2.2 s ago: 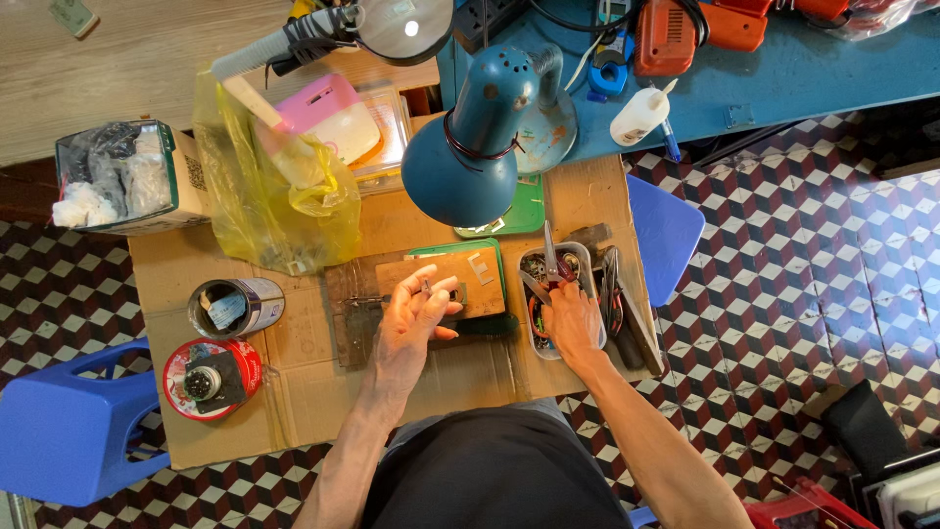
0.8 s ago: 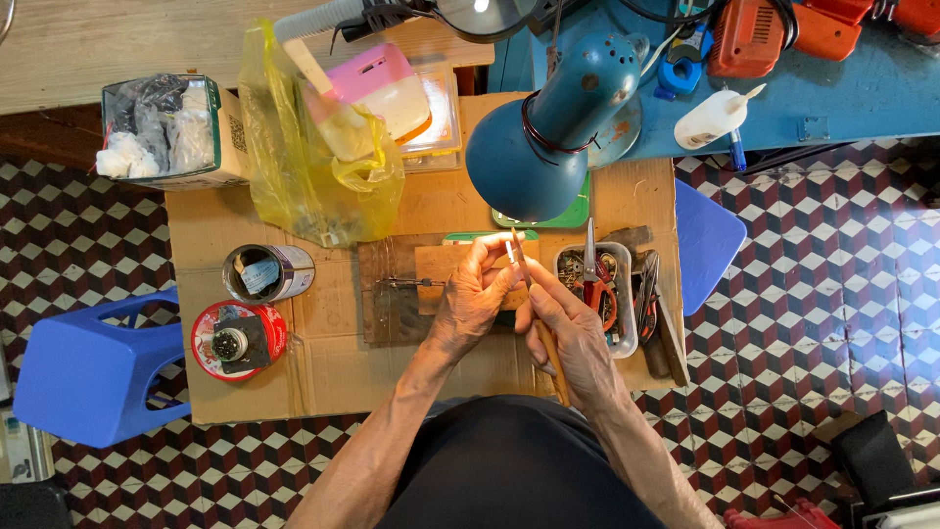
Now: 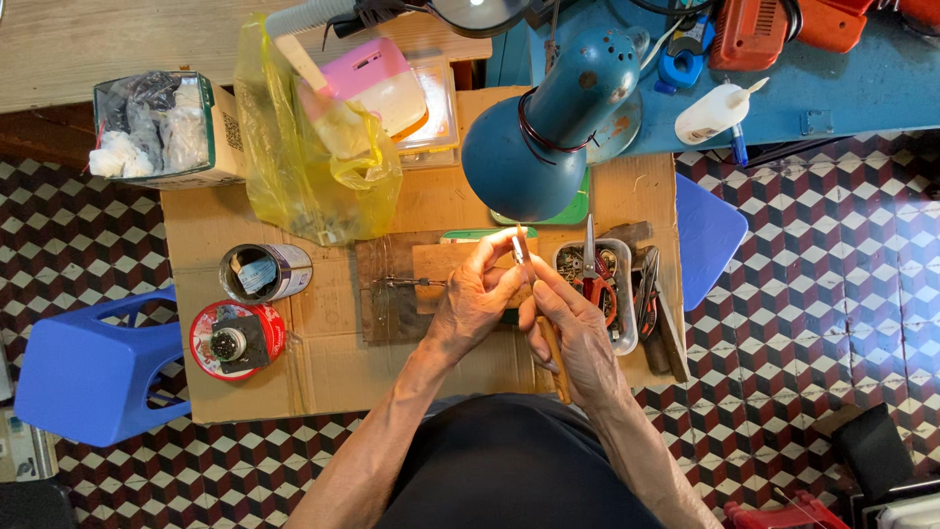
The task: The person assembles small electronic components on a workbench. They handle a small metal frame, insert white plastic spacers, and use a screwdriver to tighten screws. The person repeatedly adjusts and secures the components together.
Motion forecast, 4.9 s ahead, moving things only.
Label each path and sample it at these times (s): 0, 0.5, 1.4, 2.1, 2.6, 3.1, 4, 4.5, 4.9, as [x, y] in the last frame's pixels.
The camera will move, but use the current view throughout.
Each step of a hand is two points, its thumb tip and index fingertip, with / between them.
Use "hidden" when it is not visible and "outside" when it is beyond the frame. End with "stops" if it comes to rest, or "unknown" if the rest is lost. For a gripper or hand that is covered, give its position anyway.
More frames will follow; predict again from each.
left hand: [522, 269]/[519, 231] [513, 267]/[515, 229] [509, 265]/[512, 231] [512, 272]/[515, 236] [506, 267]/[509, 241] [503, 267]/[509, 239] stops
right hand: [545, 288]/[526, 259] [545, 286]/[523, 259] [545, 287]/[521, 260] [548, 280]/[521, 275] [552, 269]/[518, 260] [540, 281]/[515, 255] [534, 286]/[511, 260] stops

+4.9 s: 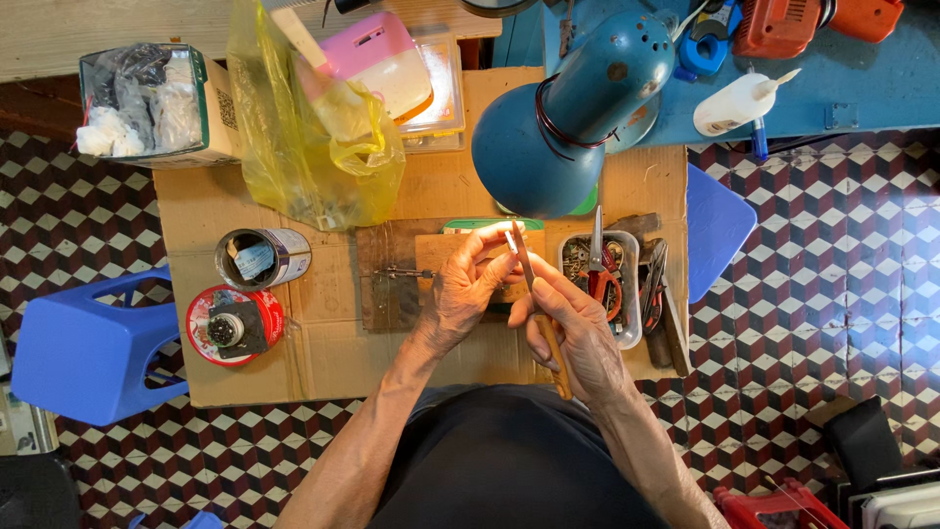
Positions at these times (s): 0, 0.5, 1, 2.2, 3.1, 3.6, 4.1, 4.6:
flat file with orange handle: [540, 309] [540, 308] [539, 306] [546, 296] [545, 302] [545, 295] [545, 285] [548, 280]
left hand: [509, 258]/[515, 229] [509, 257]/[512, 226] [506, 257]/[513, 222] [489, 239]/[505, 219] [494, 239]/[507, 223] [502, 227]/[516, 213] [503, 217]/[513, 220] [502, 218]/[512, 212]
right hand: [546, 285]/[523, 253] [544, 282]/[521, 253] [543, 278]/[520, 249] [524, 263]/[516, 261] [524, 261]/[519, 261] [525, 251]/[519, 247] [527, 244]/[520, 245] [526, 238]/[519, 233]

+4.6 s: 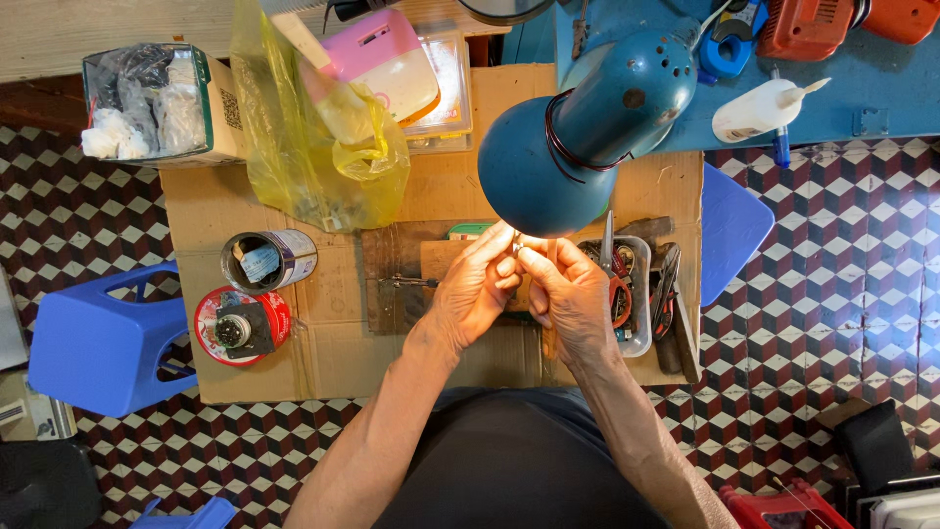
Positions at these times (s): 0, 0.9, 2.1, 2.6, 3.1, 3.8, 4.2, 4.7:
flat file with orange handle: [552, 298] [556, 286] [560, 293] [625, 306] [610, 294] stops
small thin metal lamination piece: [517, 242] [525, 241] [528, 244] [456, 274] [502, 333] [513, 330] [511, 317] [512, 313]
left hand: [505, 231]/[516, 225] [516, 246]/[523, 236] [523, 259]/[527, 241] [438, 269]/[446, 259] [481, 338]/[490, 327] [452, 299]/[451, 270] [456, 296]/[450, 287] [458, 302]/[453, 297]
right hand: [530, 254]/[523, 248] [537, 239]/[535, 254] [537, 242]/[529, 252] [609, 289]/[606, 291] [521, 330]/[506, 321] [515, 324]/[514, 304] [511, 308]/[515, 286] [515, 303]/[518, 280]

